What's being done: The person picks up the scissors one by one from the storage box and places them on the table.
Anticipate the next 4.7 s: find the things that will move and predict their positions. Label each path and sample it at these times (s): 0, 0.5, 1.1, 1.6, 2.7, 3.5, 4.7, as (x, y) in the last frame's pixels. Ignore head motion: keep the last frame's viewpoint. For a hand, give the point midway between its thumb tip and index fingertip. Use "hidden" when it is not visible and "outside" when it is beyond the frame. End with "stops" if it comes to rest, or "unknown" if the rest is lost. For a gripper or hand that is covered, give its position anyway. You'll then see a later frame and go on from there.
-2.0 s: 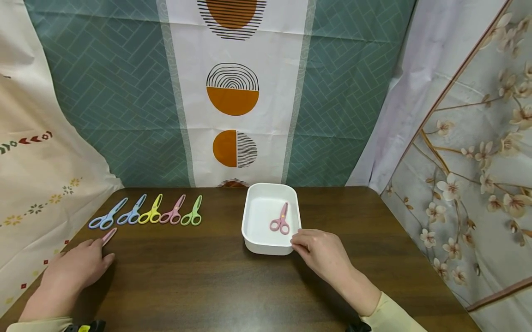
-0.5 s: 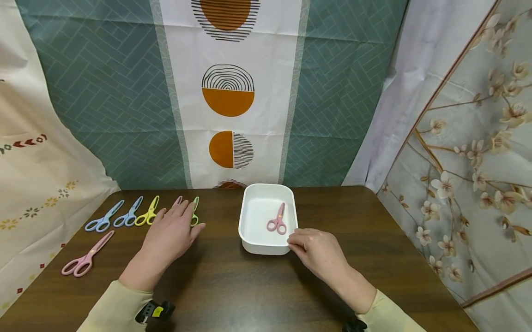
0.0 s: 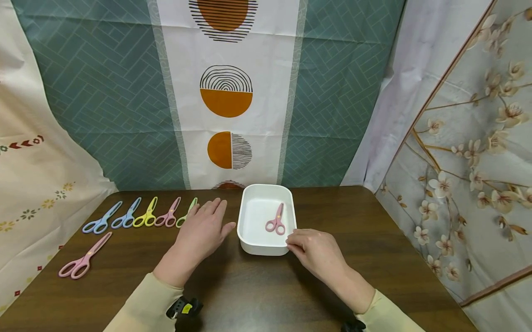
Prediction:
pink scissors: (277, 219) (277, 219) (277, 219) (277, 219) (280, 215) (277, 212) (268, 208)
left hand: (225, 214) (251, 218) (272, 224) (278, 225) (276, 232) (272, 228) (262, 220)

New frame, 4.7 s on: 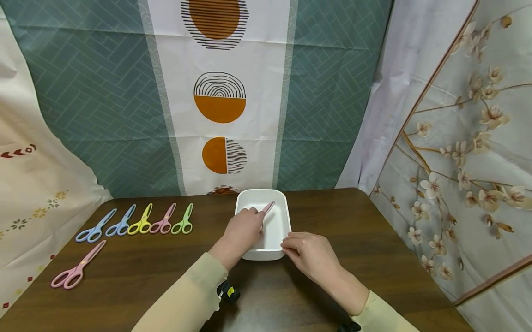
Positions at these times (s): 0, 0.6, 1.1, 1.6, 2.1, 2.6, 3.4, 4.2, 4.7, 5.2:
pink scissors: (263, 212) (250, 206) (240, 209) (225, 210) (210, 217) (193, 224) (160, 236) (135, 245) (123, 250) (118, 251)
left hand: (258, 224) (245, 222) (234, 223) (221, 223) (205, 231) (188, 239) (154, 254) (128, 263) (116, 269) (111, 270)

